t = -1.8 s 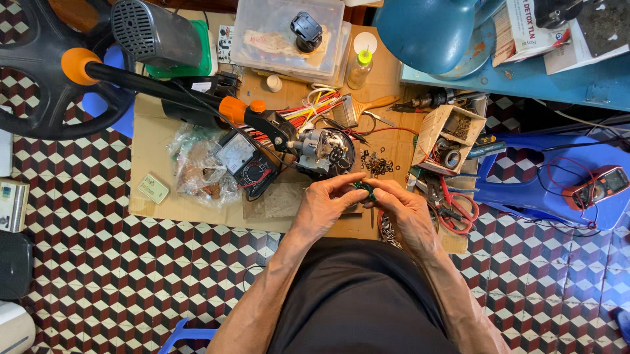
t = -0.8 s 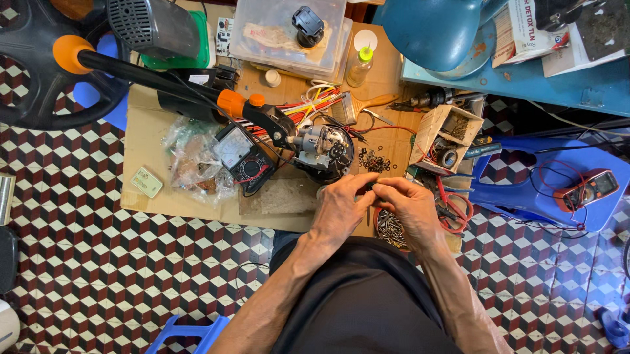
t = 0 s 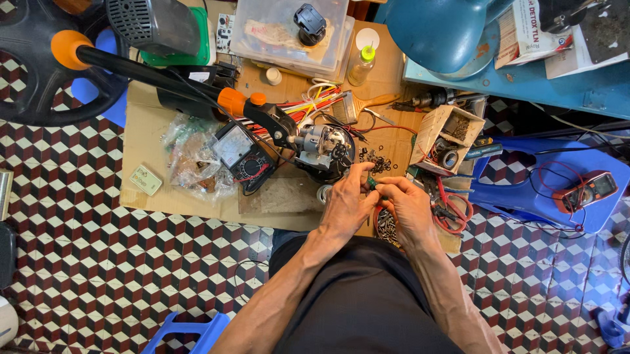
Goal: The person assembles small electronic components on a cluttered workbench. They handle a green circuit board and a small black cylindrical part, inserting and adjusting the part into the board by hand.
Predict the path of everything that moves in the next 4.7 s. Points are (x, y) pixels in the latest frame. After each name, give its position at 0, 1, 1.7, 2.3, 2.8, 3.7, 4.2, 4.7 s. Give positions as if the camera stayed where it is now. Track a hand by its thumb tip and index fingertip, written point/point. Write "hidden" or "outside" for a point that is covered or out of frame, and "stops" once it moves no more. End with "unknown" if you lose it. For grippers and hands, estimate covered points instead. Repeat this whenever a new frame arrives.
left hand: (377, 191)/(370, 165) (377, 197)/(367, 187) (379, 195)/(370, 185) (374, 195)/(365, 188) (370, 194)/(363, 187) (359, 187)/(364, 187) (368, 191)/(373, 187) (364, 188)/(370, 186)
right hand: (382, 186)/(379, 182) (384, 194)/(376, 188) (393, 194)/(385, 180) (386, 191)/(381, 181) (383, 194)/(380, 180) (381, 194)/(385, 180) (380, 195)/(385, 180) (388, 193)/(385, 178)

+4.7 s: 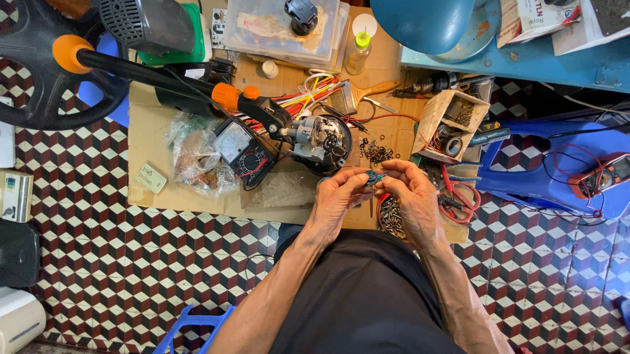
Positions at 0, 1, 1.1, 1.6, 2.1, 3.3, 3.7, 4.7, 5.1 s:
small green circuit board with black cylindrical part: (374, 178) (373, 181) (378, 183) (399, 158) (401, 160) (378, 178) (364, 190) (302, 233) (299, 239)
left hand: (362, 176)/(370, 173) (379, 193)/(372, 172) (383, 193)/(378, 176) (391, 172)/(390, 166) (393, 177)/(392, 164) (370, 190)/(370, 177) (362, 201)/(359, 187) (302, 246)/(290, 222) (303, 253)/(295, 229)
right hand: (387, 179)/(383, 164) (390, 178)/(390, 167) (392, 178)/(392, 166) (416, 173)/(406, 180) (409, 169)/(394, 181) (374, 196)/(370, 190) (363, 204)/(361, 197) (328, 237)/(323, 221) (312, 236)/(314, 227)

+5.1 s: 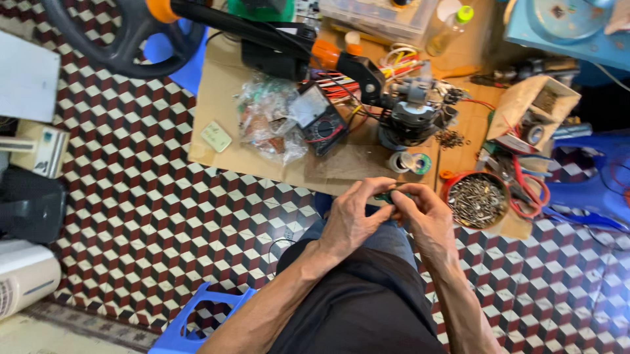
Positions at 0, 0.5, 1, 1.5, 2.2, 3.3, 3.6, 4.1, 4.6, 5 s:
small green circuit board with black cylindrical part: (384, 197) (376, 204) (383, 202) (394, 196) (563, 133) (588, 89) (589, 92) (585, 80) (575, 89) (575, 97)
left hand: (390, 209)/(388, 182) (387, 215)/(383, 188) (383, 211)/(384, 199) (387, 195)/(390, 193) (550, 125)/(549, 127) (587, 73)/(571, 77) (586, 73)/(573, 79) (585, 61)/(565, 67) (560, 80)/(561, 81) (576, 84)/(570, 88)
right hand: (397, 196)/(394, 190) (392, 204)/(389, 197) (397, 204)/(396, 198) (402, 198)/(399, 194) (594, 138)/(573, 126) outside outside outside (608, 76)/(594, 82) (597, 80)/(584, 85)

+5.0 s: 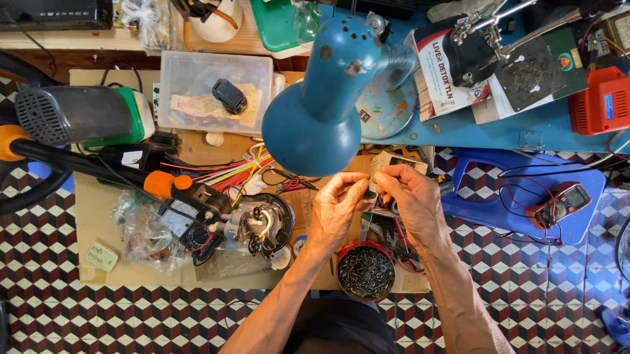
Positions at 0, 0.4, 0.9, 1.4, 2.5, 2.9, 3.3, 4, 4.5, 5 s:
small green circuit board with black cylindrical part: (367, 193) (368, 195) (363, 204) (358, 205) (345, 199) (345, 199) (343, 197) (343, 197) (338, 194) (337, 192)
left hand: (362, 183)/(366, 179) (362, 188)/(364, 184) (360, 192)/(363, 190) (358, 193)/(361, 190) (357, 195)/(354, 190) (357, 194)/(353, 189) (357, 192)/(350, 189) (357, 190)/(350, 188) (348, 186)/(342, 186) (350, 186)/(345, 183)
right hand: (380, 176)/(376, 177) (375, 182)/(371, 182) (374, 185)/(368, 184) (371, 185)/(366, 185) (368, 189)/(365, 186) (369, 189)/(365, 186) (366, 187)/(365, 184) (363, 186)/(365, 182) (365, 186)/(366, 182) (359, 185)/(358, 177)

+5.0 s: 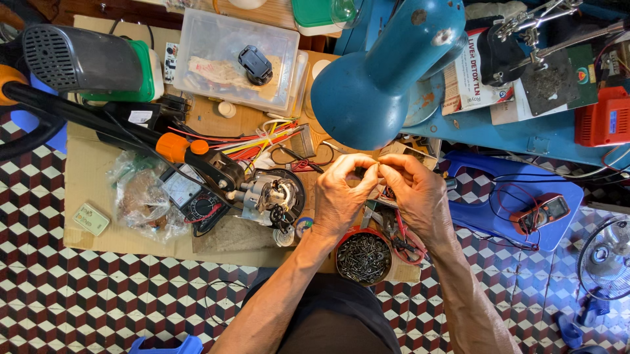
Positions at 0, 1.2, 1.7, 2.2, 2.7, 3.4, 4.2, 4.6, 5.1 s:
right hand: (384, 168)/(382, 161) (390, 167)/(395, 161) (393, 167)/(390, 160) (391, 172)/(398, 158) (393, 176)/(404, 157) stops

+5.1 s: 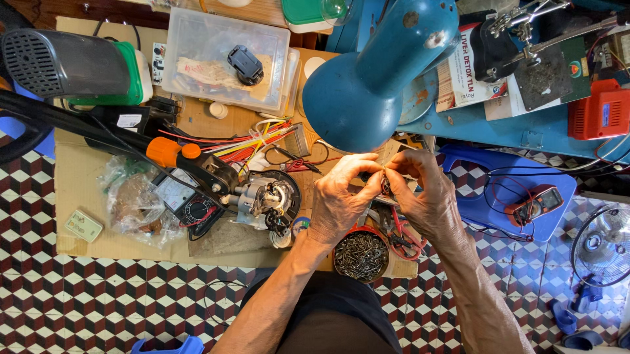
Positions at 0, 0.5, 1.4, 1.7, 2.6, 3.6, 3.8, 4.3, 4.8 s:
right hand: (389, 176)/(401, 158) (389, 175)/(401, 156) (385, 172)/(401, 155) (385, 172)/(400, 155) (390, 172)/(385, 164) stops

